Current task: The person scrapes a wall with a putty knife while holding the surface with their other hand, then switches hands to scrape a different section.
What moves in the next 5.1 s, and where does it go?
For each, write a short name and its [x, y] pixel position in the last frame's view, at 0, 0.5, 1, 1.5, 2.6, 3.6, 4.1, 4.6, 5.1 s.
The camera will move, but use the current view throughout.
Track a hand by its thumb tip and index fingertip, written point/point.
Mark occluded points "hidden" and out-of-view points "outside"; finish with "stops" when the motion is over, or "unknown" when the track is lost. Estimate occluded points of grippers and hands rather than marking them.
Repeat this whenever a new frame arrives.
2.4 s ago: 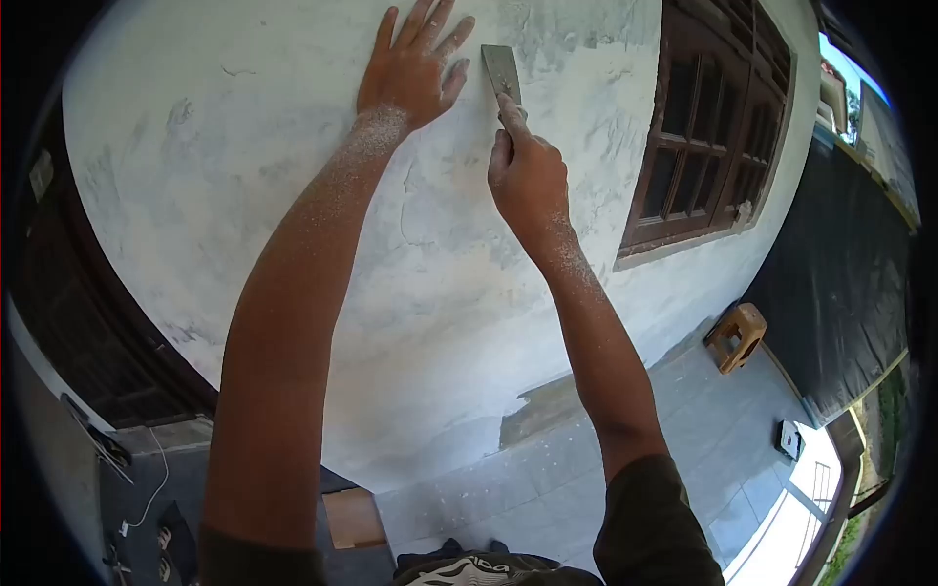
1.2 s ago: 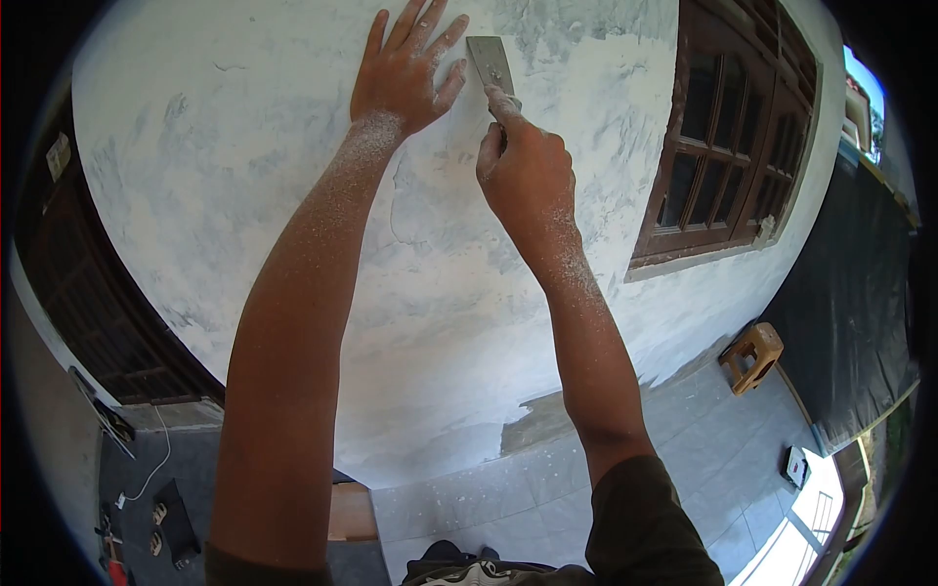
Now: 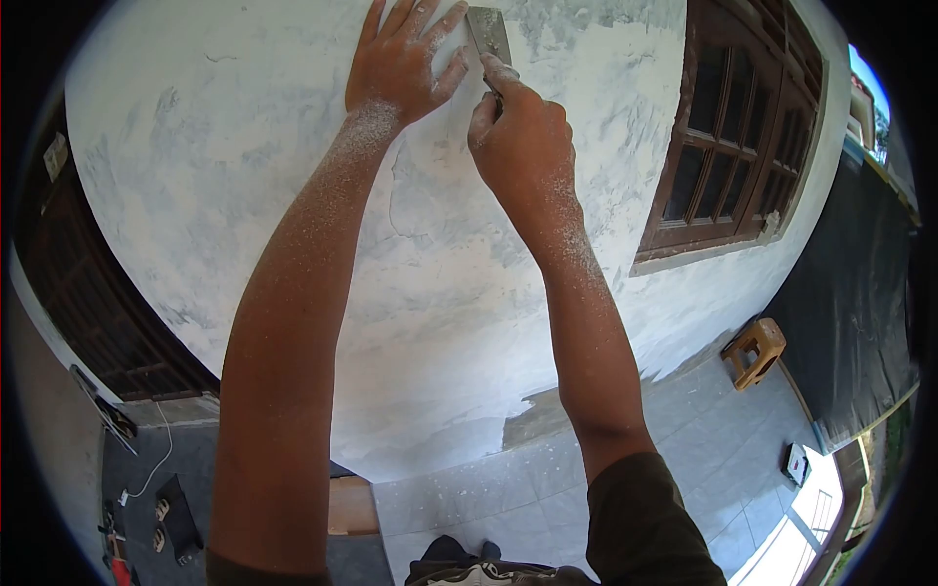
metal putty knife: [492, 53] [496, 71] [501, 51] [502, 70] [499, 61] [499, 63] [498, 43] [497, 63] [496, 41]
left hand: [450, 54]/[453, 3] [457, 55]/[455, 5] [455, 58]/[454, 7] [462, 61]/[455, 5] [470, 63]/[459, 4] [470, 64]/[455, 5] [470, 66]/[452, 6] [471, 65]/[454, 6] [460, 65]/[452, 6]
right hand: [495, 102]/[489, 68] [498, 122]/[493, 91] [502, 98]/[498, 65] [506, 125]/[500, 94] [503, 106]/[501, 74] [504, 108]/[500, 75] [502, 93]/[500, 63] [500, 115]/[499, 80] [498, 92]/[499, 59]

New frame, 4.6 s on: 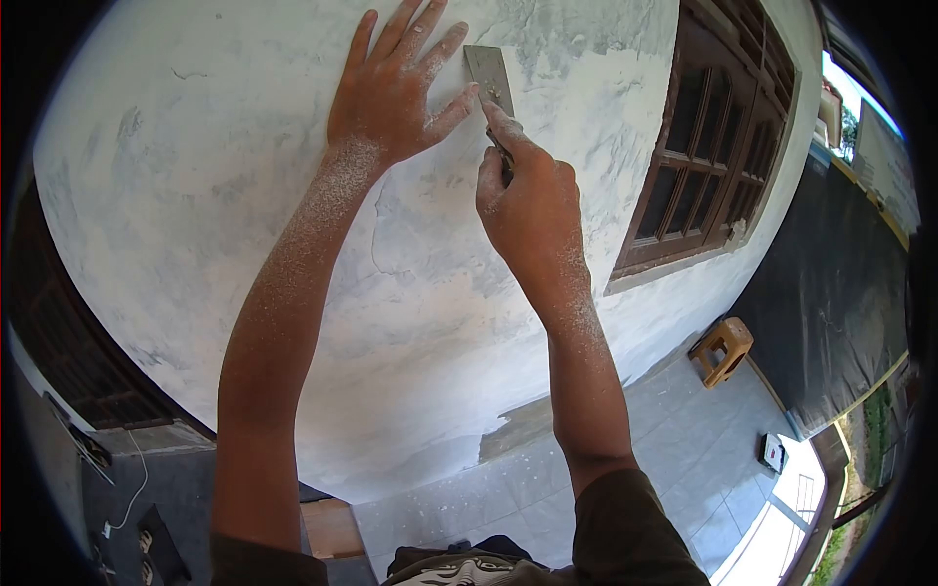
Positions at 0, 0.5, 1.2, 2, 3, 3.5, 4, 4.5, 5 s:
metal putty knife: [494, 94] [495, 69] [496, 79] [498, 71] [496, 71] [497, 65] [498, 77] stops
right hand: [496, 151]/[494, 112] [496, 127]/[496, 89] [499, 138]/[497, 101] [496, 131]/[497, 97] [495, 128]/[496, 90] [498, 122]/[498, 86] [493, 135]/[496, 99] [500, 122]/[500, 84] [498, 125]/[500, 90]

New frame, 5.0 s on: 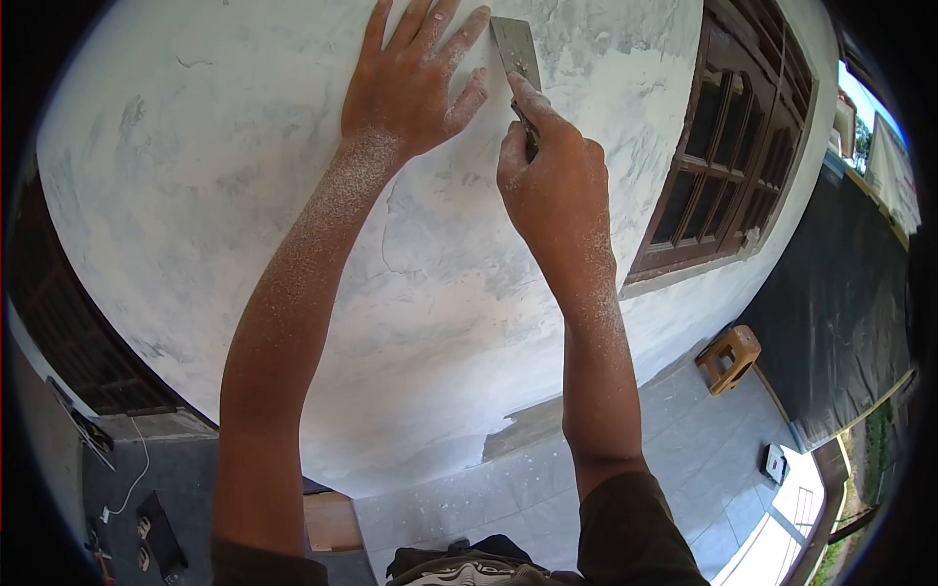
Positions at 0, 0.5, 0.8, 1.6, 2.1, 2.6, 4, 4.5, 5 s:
metal putty knife: [520, 69] [523, 59] [522, 62] [522, 76] [520, 38] [518, 74] [519, 66] [523, 25] [517, 66]
left hand: [469, 81]/[471, 9] [467, 79]/[471, 14] [468, 80]/[471, 12] [470, 79]/[472, 11] [468, 78]/[469, 10] [468, 62]/outside [463, 58]/outside stops
right hand: [519, 122]/[522, 85] [523, 116]/[523, 79] [521, 118]/[522, 79] [517, 135]/[519, 94] [520, 101]/[521, 61] [519, 134]/[516, 91] [523, 120]/[514, 79] [520, 86]/[516, 45] [515, 123]/[513, 88]

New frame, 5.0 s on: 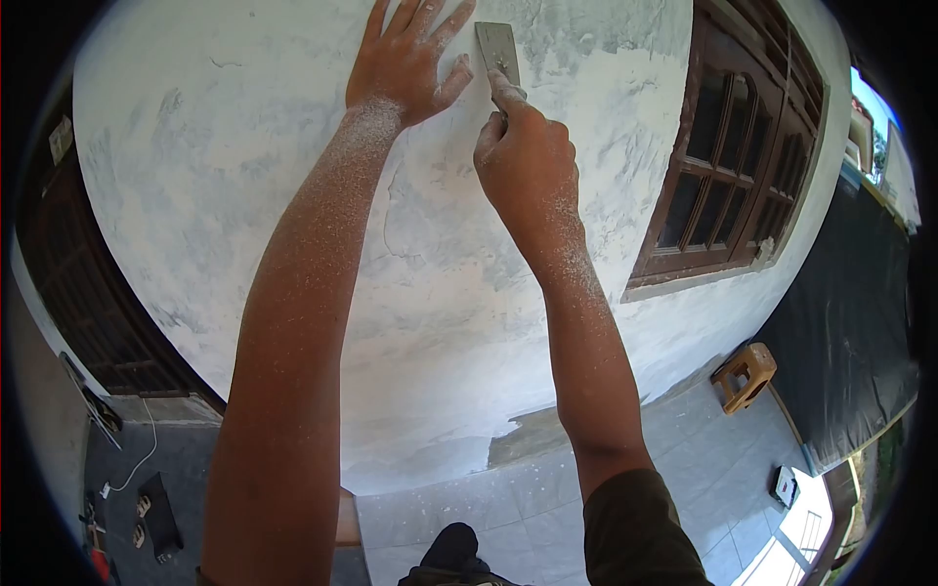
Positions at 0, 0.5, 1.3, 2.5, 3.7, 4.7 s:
metal putty knife: [500, 67] [502, 27] [501, 59] [504, 17] [503, 52] [505, 45]
right hand: [498, 117]/[499, 87] [501, 85]/[497, 54] [500, 109]/[498, 77] [504, 75]/[502, 43] [504, 99]/[502, 69] [505, 91]/[506, 61]

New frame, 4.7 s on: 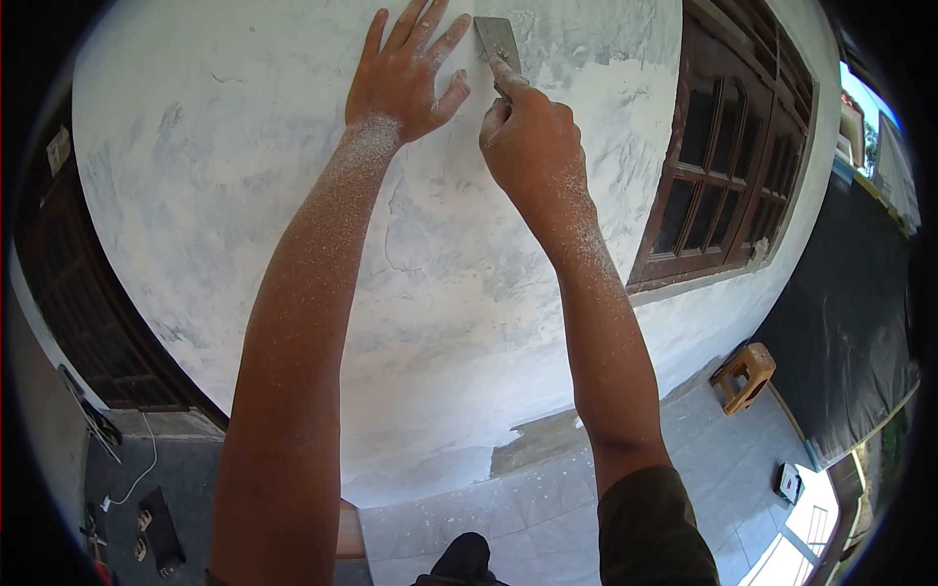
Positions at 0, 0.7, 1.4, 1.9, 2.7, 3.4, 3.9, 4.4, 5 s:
metal putty knife: [501, 60] [503, 39] [502, 26] [502, 56] [503, 21] [505, 25] [504, 61] [501, 22] [504, 48]
right hand: [502, 106]/[501, 76] [503, 85]/[502, 55] [502, 74]/[501, 48] [502, 106]/[499, 76] [507, 77]/[502, 46] [507, 76]/[506, 45] [503, 106]/[505, 72] [503, 77]/[500, 46] [506, 99]/[503, 64]

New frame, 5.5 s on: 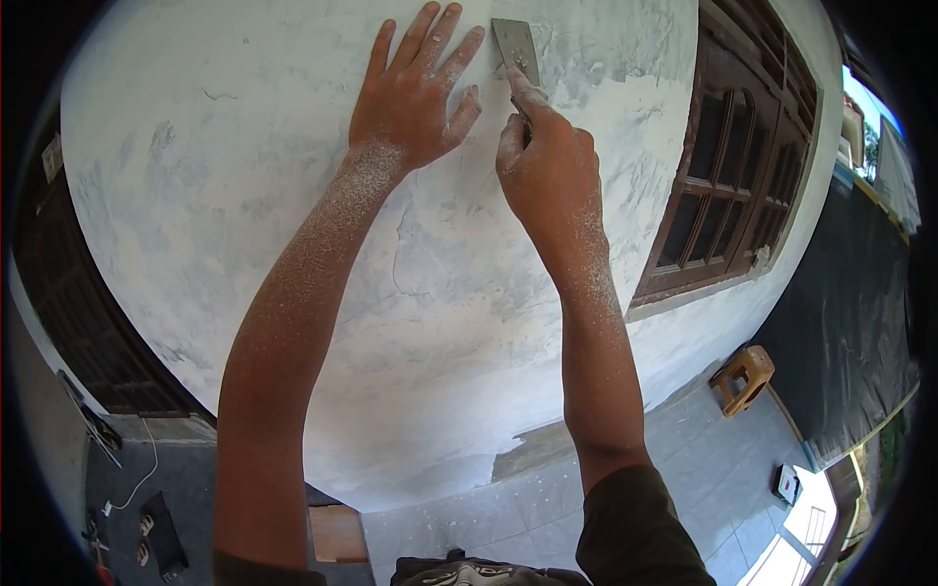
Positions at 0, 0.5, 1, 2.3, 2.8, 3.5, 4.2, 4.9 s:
metal putty knife: [519, 66] [514, 95] [520, 41] [519, 33] [516, 69] [516, 58] [519, 35] [519, 25]
left hand: [465, 96]/[467, 28] [468, 71]/[468, 11] [467, 56]/outside [459, 55]/outside [461, 55]/[466, 1] [459, 54]/[464, 1] [461, 44]/outside [461, 36]/outside
right hand: [517, 129]/[521, 92] [509, 146]/[511, 109] [515, 100]/[519, 63] [523, 92]/[519, 55] [521, 123]/[517, 85] [517, 111]/[516, 74] [521, 94]/[519, 59] [521, 85]/[520, 49]

